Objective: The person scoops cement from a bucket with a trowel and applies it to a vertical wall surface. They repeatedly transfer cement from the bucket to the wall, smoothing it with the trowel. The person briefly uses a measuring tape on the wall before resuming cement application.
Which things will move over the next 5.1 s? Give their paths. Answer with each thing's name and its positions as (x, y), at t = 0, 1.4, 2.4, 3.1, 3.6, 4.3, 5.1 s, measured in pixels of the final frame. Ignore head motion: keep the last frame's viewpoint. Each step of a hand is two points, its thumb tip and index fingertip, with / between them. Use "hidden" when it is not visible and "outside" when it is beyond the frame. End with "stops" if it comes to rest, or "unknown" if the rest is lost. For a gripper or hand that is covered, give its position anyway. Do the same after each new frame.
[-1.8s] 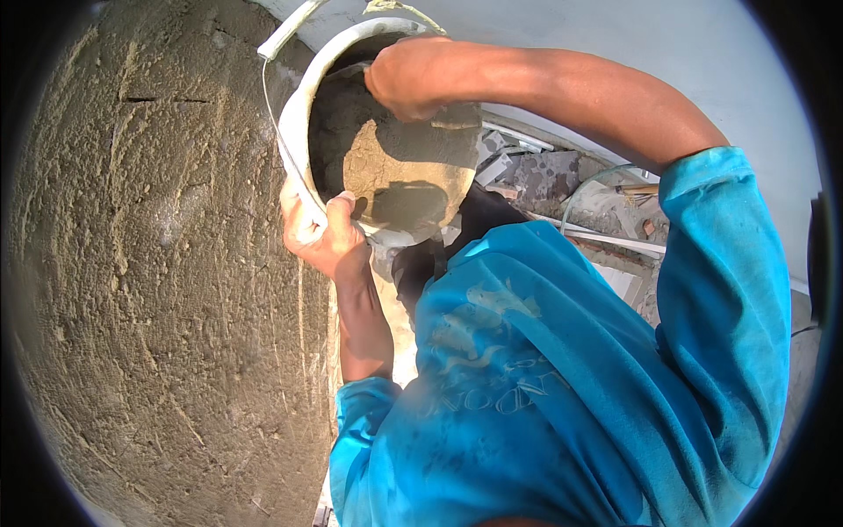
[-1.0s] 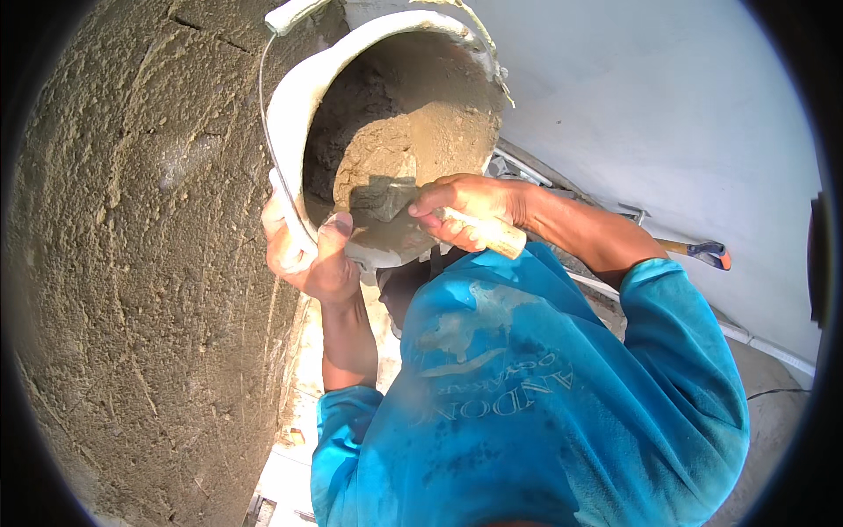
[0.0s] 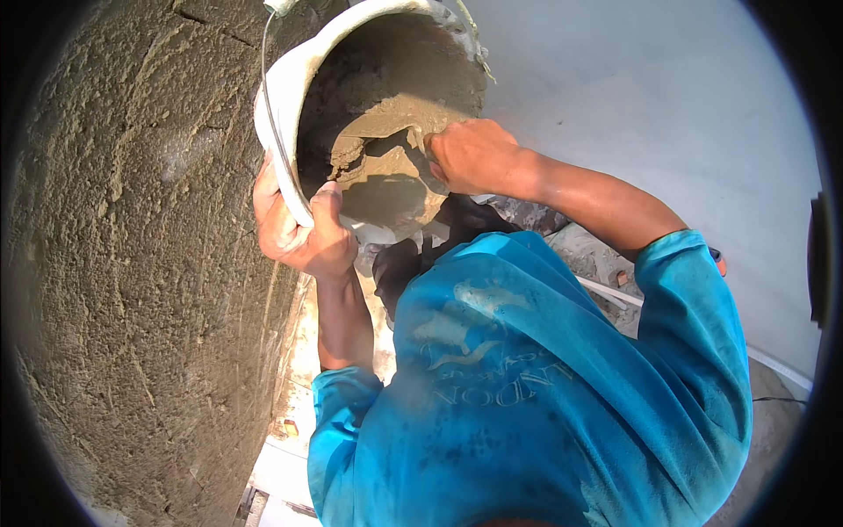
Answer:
white cement bucket with wire handle: (375, 116) (321, 196) (402, 109) (400, 81) (369, 170) (413, 100) (396, 68)
wooden-handled trowel: (419, 140) outside (484, 105) (432, 144) hidden (453, 77) (454, 84)
left hand: (327, 193)/(317, 174) (268, 252)/(241, 219) (360, 181)/(360, 157) (322, 152)/(287, 118) (320, 216)/(290, 187) (368, 162)/(354, 131) (371, 151)/(365, 117)
right hand: (435, 178)/(452, 167) outside (466, 141)/(489, 154) (430, 153)/(454, 172) unknown

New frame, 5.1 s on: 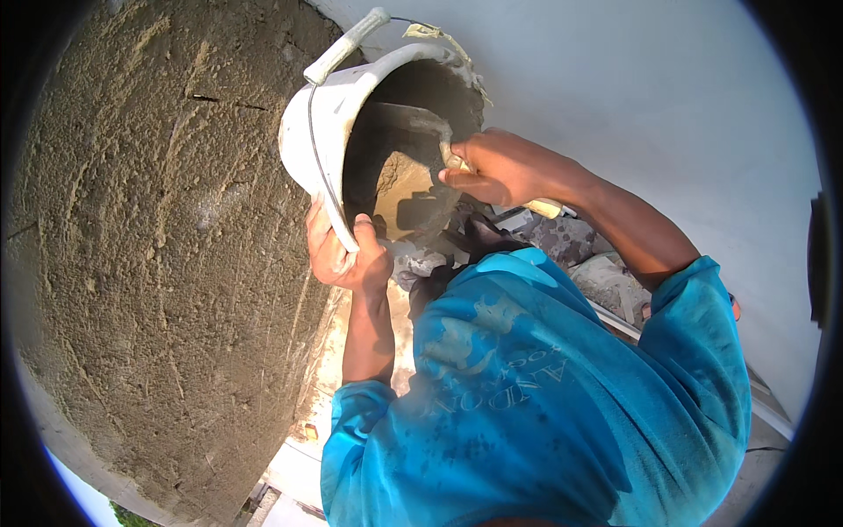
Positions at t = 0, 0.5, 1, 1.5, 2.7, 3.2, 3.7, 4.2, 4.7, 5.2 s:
white cement bucket with wire handle: (382, 145) (376, 143) (379, 184) (397, 204) (385, 159) (374, 158) (403, 190) (398, 154) (372, 208) (361, 254)
wooden-handled trowel: (447, 148) (456, 204) (371, 161) outside (459, 195) (392, 186) outside (322, 1) outside (141, 31)
left hand: (361, 220)/(355, 192) (354, 221)/(351, 216) (320, 225)/(297, 193) (345, 254)/(316, 218) (352, 241)/(348, 222) (302, 206)/(289, 181) (345, 227)/(319, 195) (346, 194)/(322, 163) (332, 251)/(307, 224) (330, 279)/(308, 251)
right hand: (458, 172)/(475, 172) (453, 217)/(476, 231) (378, 171)/(404, 202) outside (451, 187)/(473, 208) (403, 169)/(426, 206) unknown

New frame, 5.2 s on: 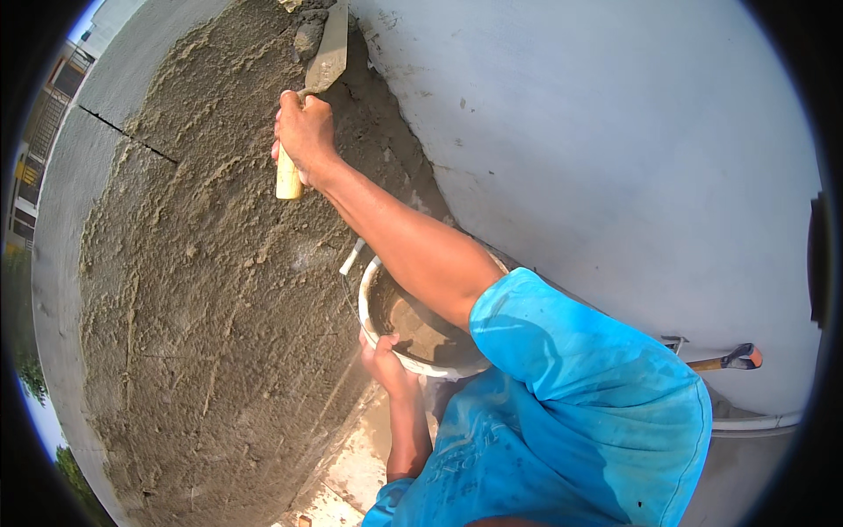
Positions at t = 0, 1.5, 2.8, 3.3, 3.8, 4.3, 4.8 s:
white cement bucket with wire handle: (424, 323) (474, 233) (443, 235) (444, 234) (450, 226) (445, 232) (432, 290)
wooden-handled trowel: (306, 94) (466, 234) (521, 220) (470, 249) (500, 271) (467, 246) (340, 19)
left hand: (395, 340)/(378, 315) (431, 270)/(429, 270) (425, 304)/(425, 284) (412, 297)/(409, 279) (433, 299)/(426, 274) (380, 269)/(373, 245) (385, 312)/(370, 280)
right hand: (284, 97)/(285, 118) (504, 255)/(501, 240) (500, 250)/(513, 264) (465, 280)/(489, 291) (491, 263)/(507, 289) (479, 245)/(476, 268) (314, 53)/(339, 43)

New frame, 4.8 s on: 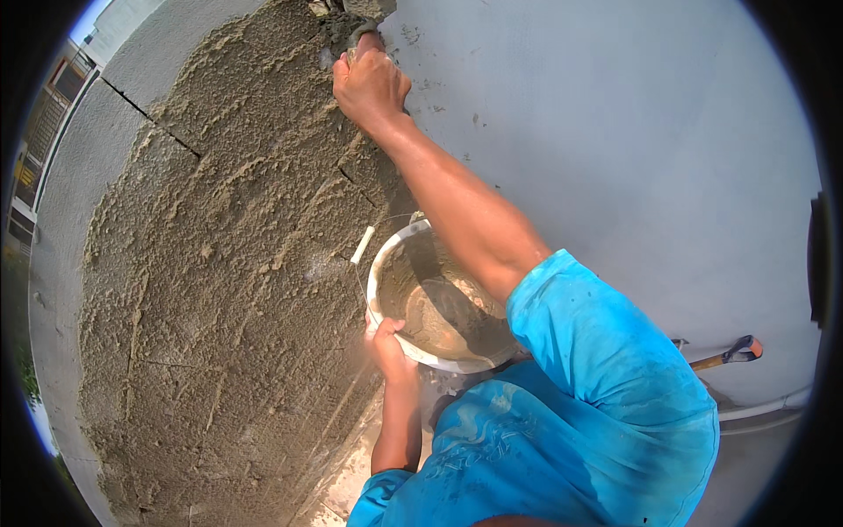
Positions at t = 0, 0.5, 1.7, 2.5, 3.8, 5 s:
white cement bucket with wire handle: (441, 300) (461, 248) (463, 241) (416, 328) (463, 498) outside
wooden-handled trowel: (358, 36) (519, 244) (473, 302) (391, 50) (451, 365) (410, 425)
left hand: (397, 324)/(379, 294) (423, 286)/(403, 256) (446, 284)/(447, 270) (383, 347)/(363, 321) (491, 512)/(489, 517) outside
right hand: (333, 66)/(354, 59) (524, 261)/(522, 256) (470, 292)/(474, 312) (365, 73)/(380, 61) (459, 363)/(452, 352) (410, 424)/(401, 421)

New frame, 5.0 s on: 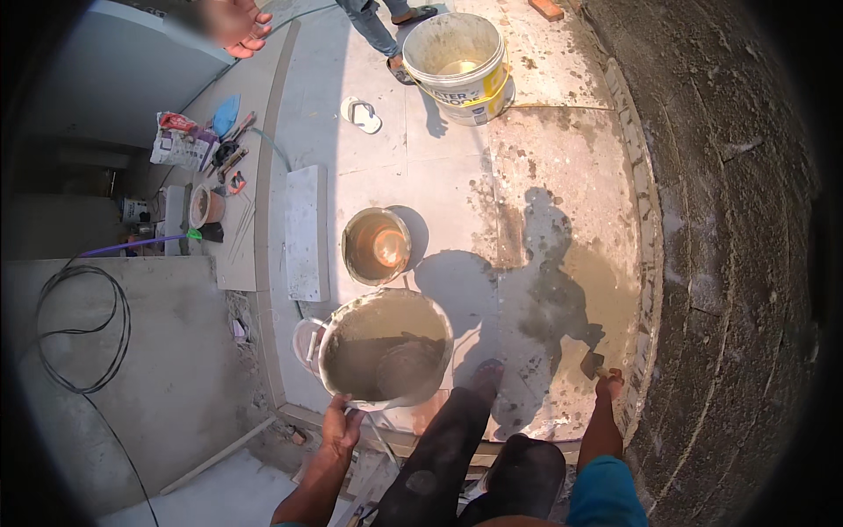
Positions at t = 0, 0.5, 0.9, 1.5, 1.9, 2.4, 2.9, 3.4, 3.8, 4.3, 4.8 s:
white cement bucket with wire handle: (386, 349) (309, 61) outside outside outside outside outside outside hidden hidden hidden
wooden-handled trowel: (598, 372) (590, 371) (595, 368) (616, 246) (541, 117) (497, 18) outside outside outside outside outside
left hand: (345, 393)/(347, 386) (219, 124)/(227, 123) (321, 127)/(329, 126) (299, 259)/(303, 259) (269, 66)/(273, 73) (273, 60)/(269, 69) outside outside outside outside outside
right hand: (599, 373)/(610, 370) (588, 373)/(598, 375) (587, 378)/(600, 371) (596, 276)/(610, 274) (518, 134)/(543, 140) (475, 21)/(497, 34) outside outside outside outside outside

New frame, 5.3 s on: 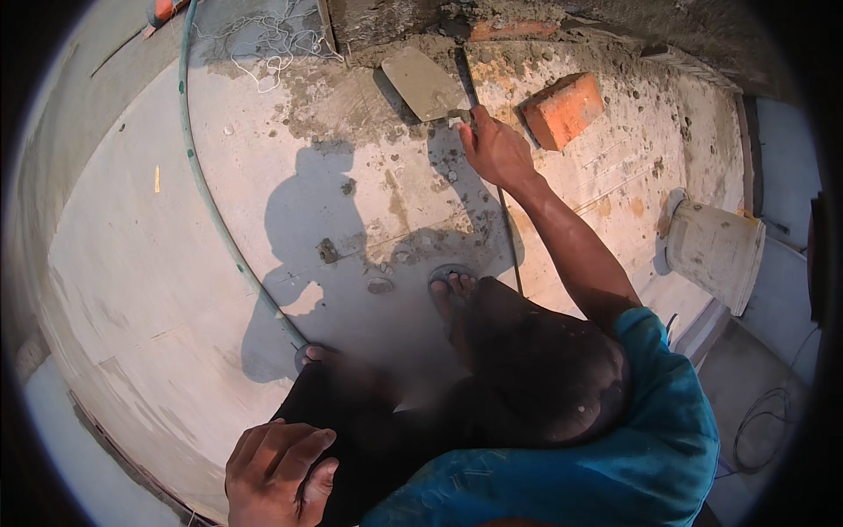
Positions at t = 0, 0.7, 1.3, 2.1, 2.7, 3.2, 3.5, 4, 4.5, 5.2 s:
wooden-handled trowel: (450, 108) (445, 93) (507, 95) hidden (385, 117) (457, 147) (443, 95) (499, 90) hidden (424, 141)
left hand: (327, 464)/(327, 437) (335, 473)/(338, 449) (372, 430)/(379, 413) (318, 417)/(309, 399) (342, 441)/(332, 417) (346, 444)/(337, 420) (334, 452)/(330, 428) (329, 416)/(324, 391) (327, 398)/(318, 373) (340, 420)/(336, 392)
right hand: (463, 132)/(475, 126) (449, 105)/(467, 104) (531, 120)/(543, 95) unknown

